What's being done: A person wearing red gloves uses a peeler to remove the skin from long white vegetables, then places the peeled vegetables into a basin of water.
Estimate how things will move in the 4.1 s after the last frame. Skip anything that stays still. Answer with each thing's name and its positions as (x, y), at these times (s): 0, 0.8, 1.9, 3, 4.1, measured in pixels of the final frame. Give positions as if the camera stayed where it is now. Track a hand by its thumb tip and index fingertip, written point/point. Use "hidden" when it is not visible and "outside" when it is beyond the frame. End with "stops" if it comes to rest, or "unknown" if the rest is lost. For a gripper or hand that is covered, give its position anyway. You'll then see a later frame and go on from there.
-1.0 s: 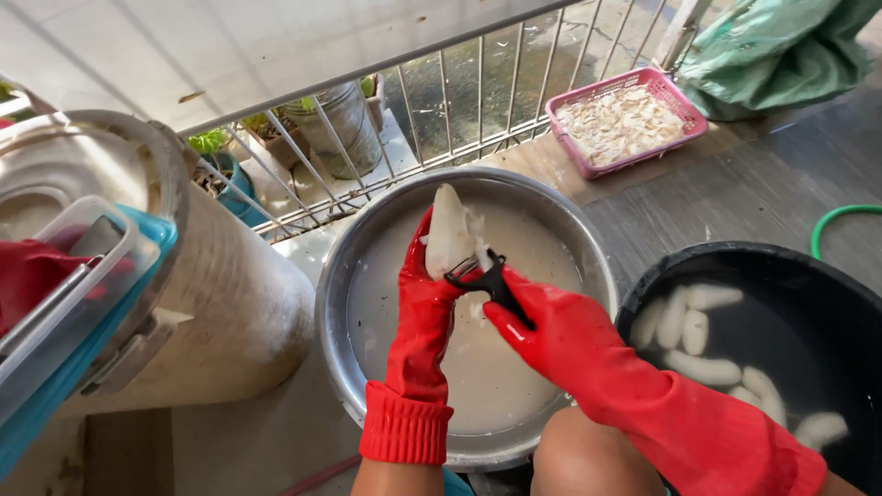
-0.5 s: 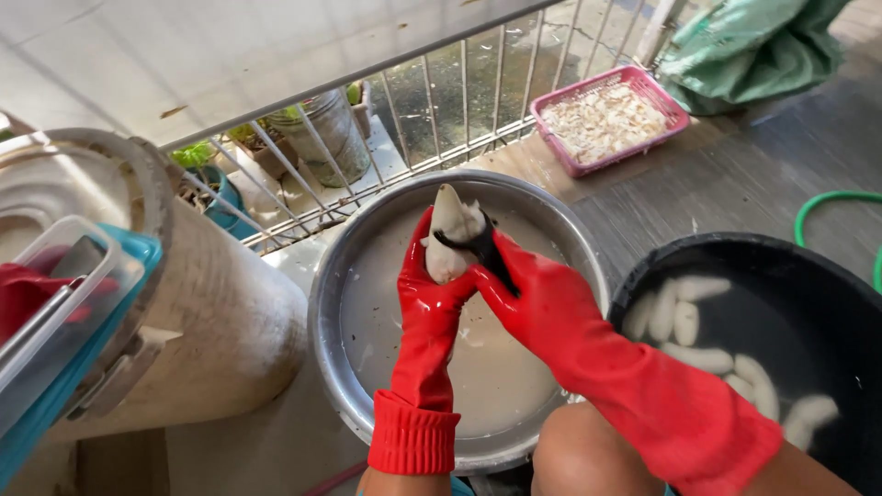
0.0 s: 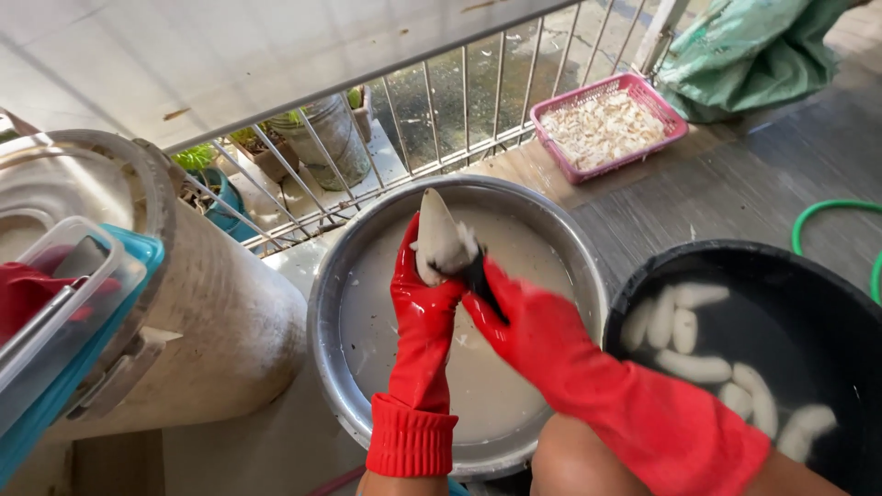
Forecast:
white tapered root vegetable: (438, 240) (432, 251) (420, 268) stops
black vegetable peeler: (475, 278) (481, 288) (464, 279) (495, 298) (484, 307)
left hand: (455, 278)/(409, 233) (416, 248)/(420, 239) (408, 244)/(415, 238) (412, 235)/(411, 238) (403, 244)/(426, 242)
right hand: (472, 296)/(482, 261) (484, 313)/(488, 277) (459, 300)/(468, 264) (492, 317)/(497, 281) (480, 324)/(482, 288)

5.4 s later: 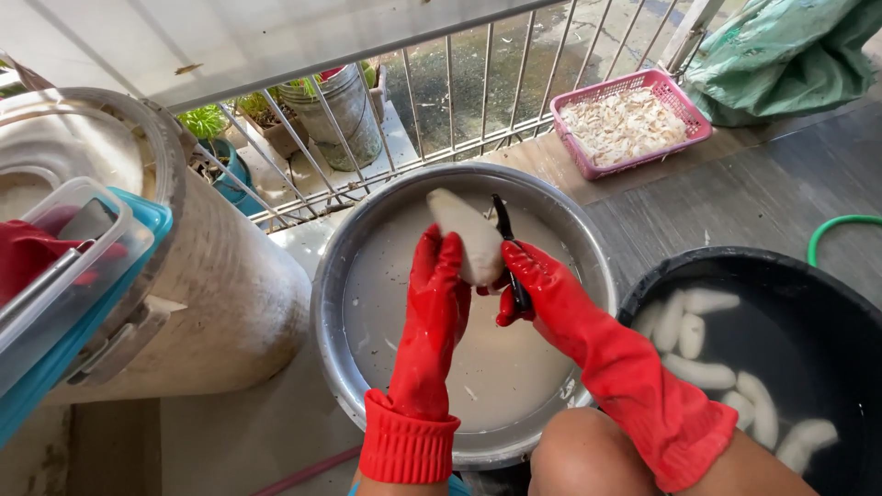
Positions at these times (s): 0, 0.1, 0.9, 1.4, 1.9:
white tapered root vegetable: (469, 236) (482, 241) (460, 241) (444, 254) (440, 246)
black vegetable peeler: (511, 259) (514, 267) (510, 259) (496, 302) (501, 305)
left hand: (450, 227)/(449, 221) (465, 229)/(463, 222) (448, 216)/(441, 218) (434, 232)/(428, 231) (431, 232)/(419, 230)
right hand: (510, 260)/(490, 248) (513, 265)/(495, 250) (501, 284)/(510, 254) (491, 319)/(499, 281) (500, 324)/(506, 289)

